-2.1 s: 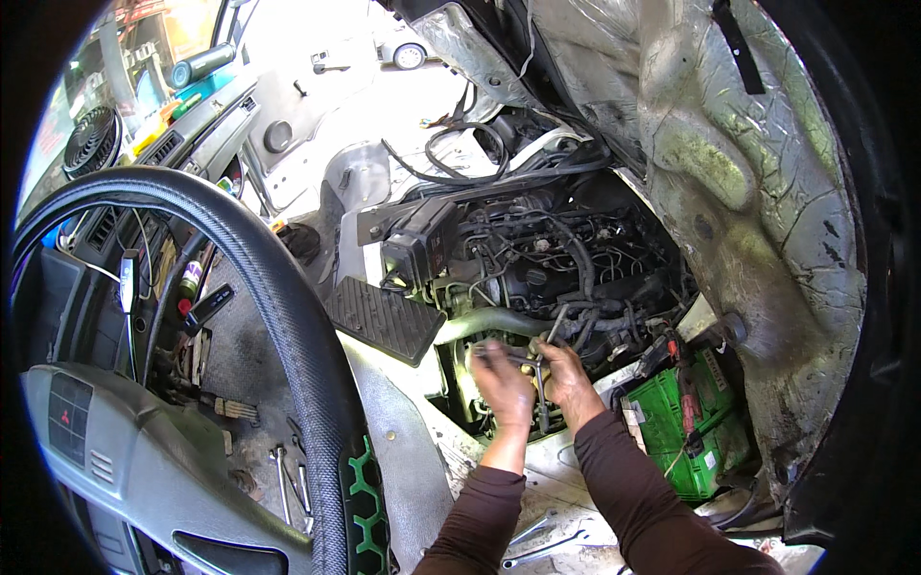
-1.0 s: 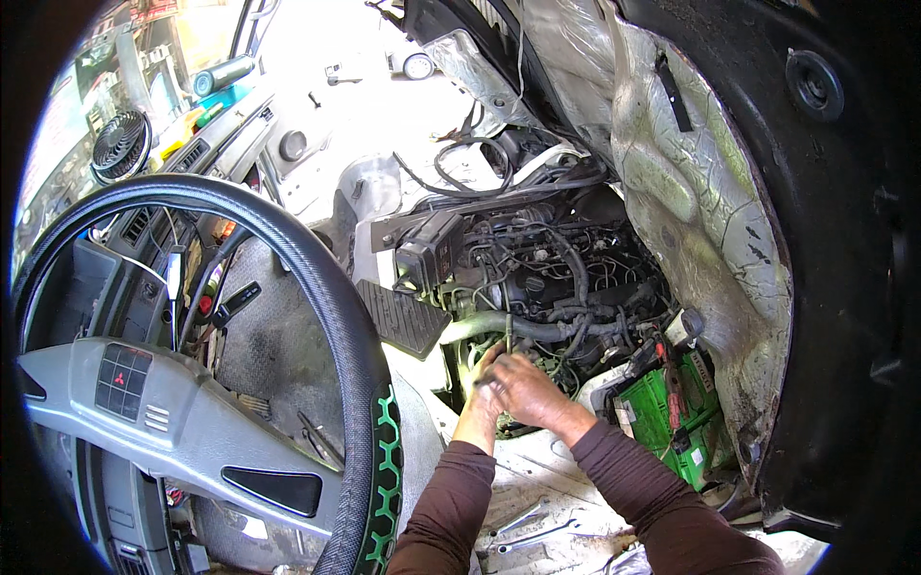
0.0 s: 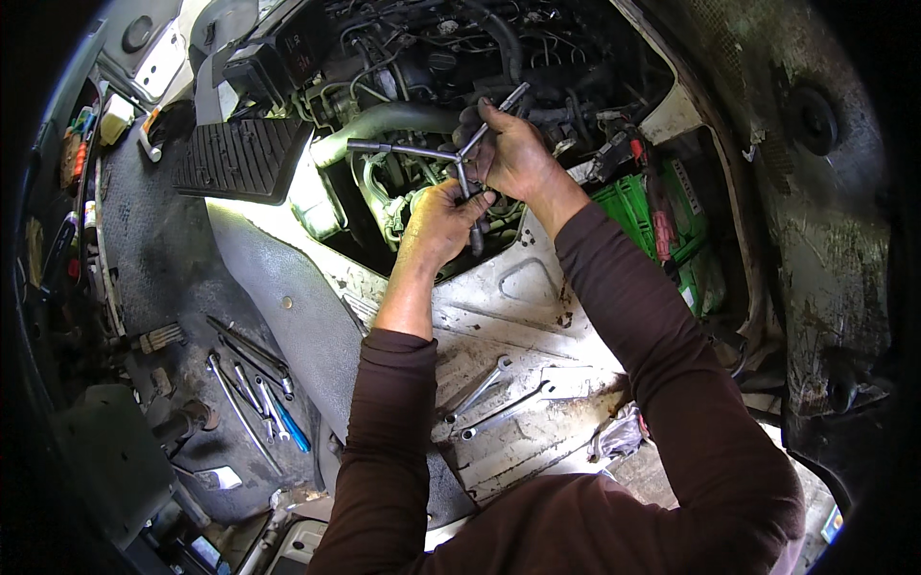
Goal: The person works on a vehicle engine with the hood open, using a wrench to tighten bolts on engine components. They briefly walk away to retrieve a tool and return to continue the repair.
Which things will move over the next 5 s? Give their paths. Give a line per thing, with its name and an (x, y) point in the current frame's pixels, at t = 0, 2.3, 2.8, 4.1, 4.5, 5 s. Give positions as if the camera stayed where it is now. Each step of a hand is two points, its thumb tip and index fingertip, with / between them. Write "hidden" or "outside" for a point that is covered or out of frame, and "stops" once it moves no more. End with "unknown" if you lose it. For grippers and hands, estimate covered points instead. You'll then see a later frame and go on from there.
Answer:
Y-shaped three-way metal socket wrench: (459, 157) (445, 169) (461, 159) (444, 164) (444, 167) (450, 156)
left hand: (492, 197)/(490, 197) (430, 133)/(453, 140) (459, 178)/(473, 179) (475, 207)/(467, 203) (476, 214)/(474, 202) (477, 207)/(471, 193)
right hand: (483, 99)/(468, 117) (375, 210)/(390, 160) (441, 168)/(444, 140) (425, 177)/(416, 149) (431, 174)/(430, 151) (434, 173)/(436, 151)

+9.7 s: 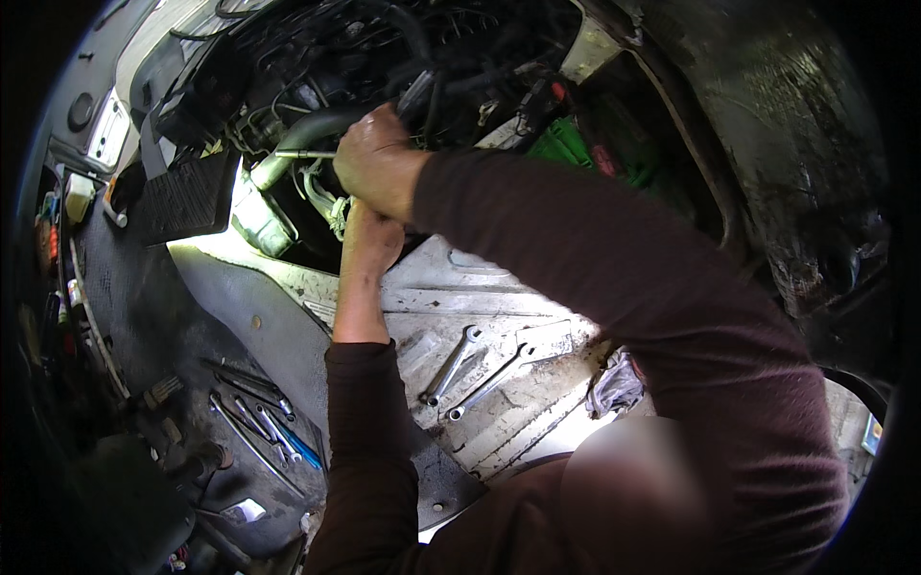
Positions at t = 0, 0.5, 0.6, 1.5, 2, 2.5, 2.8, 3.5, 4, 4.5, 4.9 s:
right hand: (353, 172)/(354, 156) (353, 174)/(352, 150) (354, 174)/(354, 149) (360, 167)/(362, 152) (355, 175)/(354, 152) (356, 169)/(354, 152) (362, 170)/(361, 150) (350, 167)/(355, 159) (344, 175)/(345, 150) (357, 178)/(368, 153) (370, 153)/(374, 142)

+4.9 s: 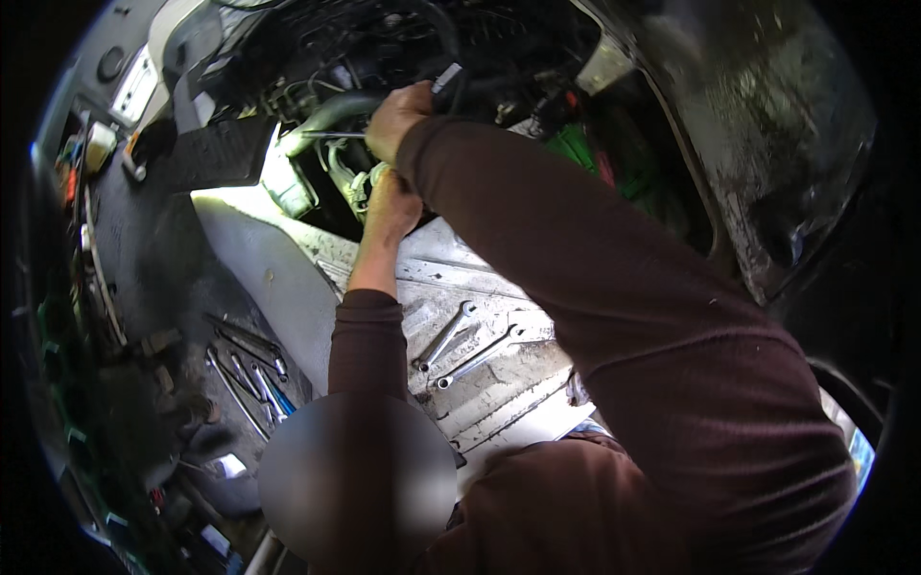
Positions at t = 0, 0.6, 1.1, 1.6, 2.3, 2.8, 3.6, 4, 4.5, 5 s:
Y-shaped three-way metal socket wrench: (391, 135) (412, 123) hidden hidden (427, 93) (405, 123) (398, 138) (409, 141) stops
left hand: (428, 178)/(424, 164) (415, 216)/(405, 193) (369, 378)/(331, 350) (365, 376)/(331, 345) (363, 364)/(329, 338) (409, 311)/(387, 282) (433, 198)/(422, 190) (441, 198)/(423, 196) (442, 193)/(425, 183) (440, 189)/(426, 184)
right hand: (400, 134)/(404, 125) (396, 135)/(404, 122) (392, 130)/(394, 116) (407, 88)/(401, 56) (412, 119)/(405, 82) (411, 143)/(404, 124) (385, 138)/(390, 138) (373, 150)/(392, 134) (379, 151)/(403, 136) (381, 149)/(402, 137)

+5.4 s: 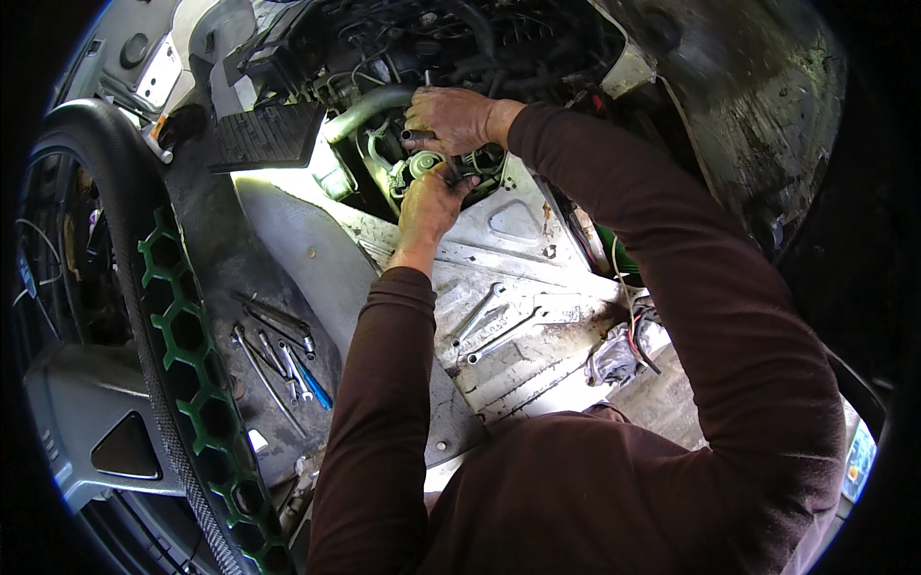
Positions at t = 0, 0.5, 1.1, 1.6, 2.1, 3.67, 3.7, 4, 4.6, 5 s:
left hand: (474, 180)/(462, 171) (467, 181)/(458, 171) (462, 183)/(451, 172) (469, 187)/(456, 174) (477, 182)/(462, 172) (409, 107)/(402, 112) (416, 106)/(409, 110) (432, 114)/(408, 103) (519, 93)/(496, 87) (341, 108)/(359, 106)
right hand: (408, 148)/(412, 131) (430, 134)/(434, 127) (423, 137)/(429, 128) (421, 140)/(431, 132) (414, 140)/(428, 126) (426, 115)/(429, 125) (426, 119)/(429, 125) (484, 74)/(443, 89) (428, 90)/(415, 100) (474, 67)/(465, 81)

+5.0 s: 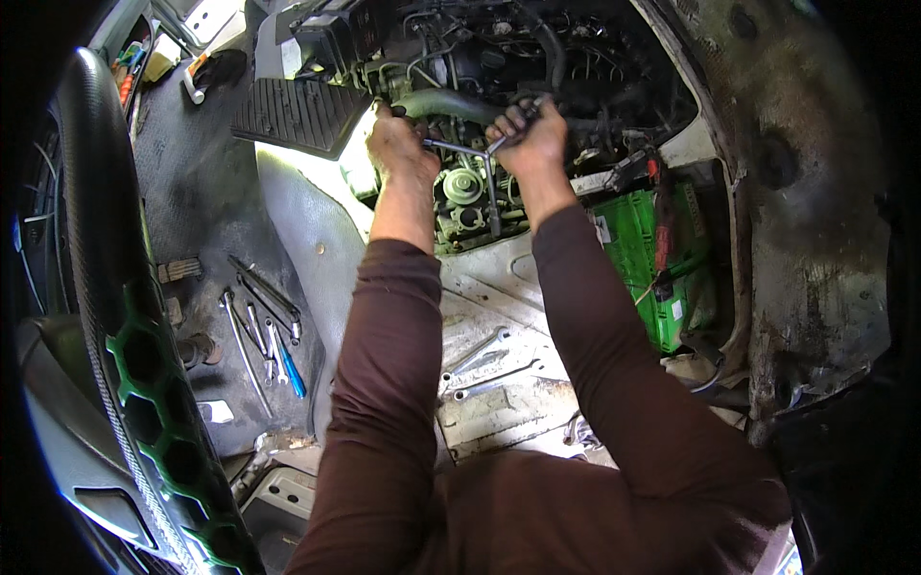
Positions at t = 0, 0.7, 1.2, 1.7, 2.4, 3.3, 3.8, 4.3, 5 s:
Y-shaped three-way metal socket wrench: (488, 154) (509, 151) (505, 157) (520, 154) (499, 152) (474, 161) (493, 152) (491, 146) (511, 157)
left hand: (389, 100)/(409, 103) (529, 127)/(507, 100) (579, 123)/(542, 134) (452, 75)/(469, 83) (452, 104)/(456, 112) (457, 147)/(476, 137) (472, 107)/(470, 116) (409, 79)/(426, 90) (431, 84)/(441, 85)
right hand: (538, 95)/(526, 108) (531, 145)/(520, 133) (495, 109)/(481, 114) (593, 126)/(581, 132) (537, 117)/(533, 125) (451, 179)/(448, 152) (494, 95)/(488, 103) (502, 101)/(497, 113) (511, 131)/(492, 136)

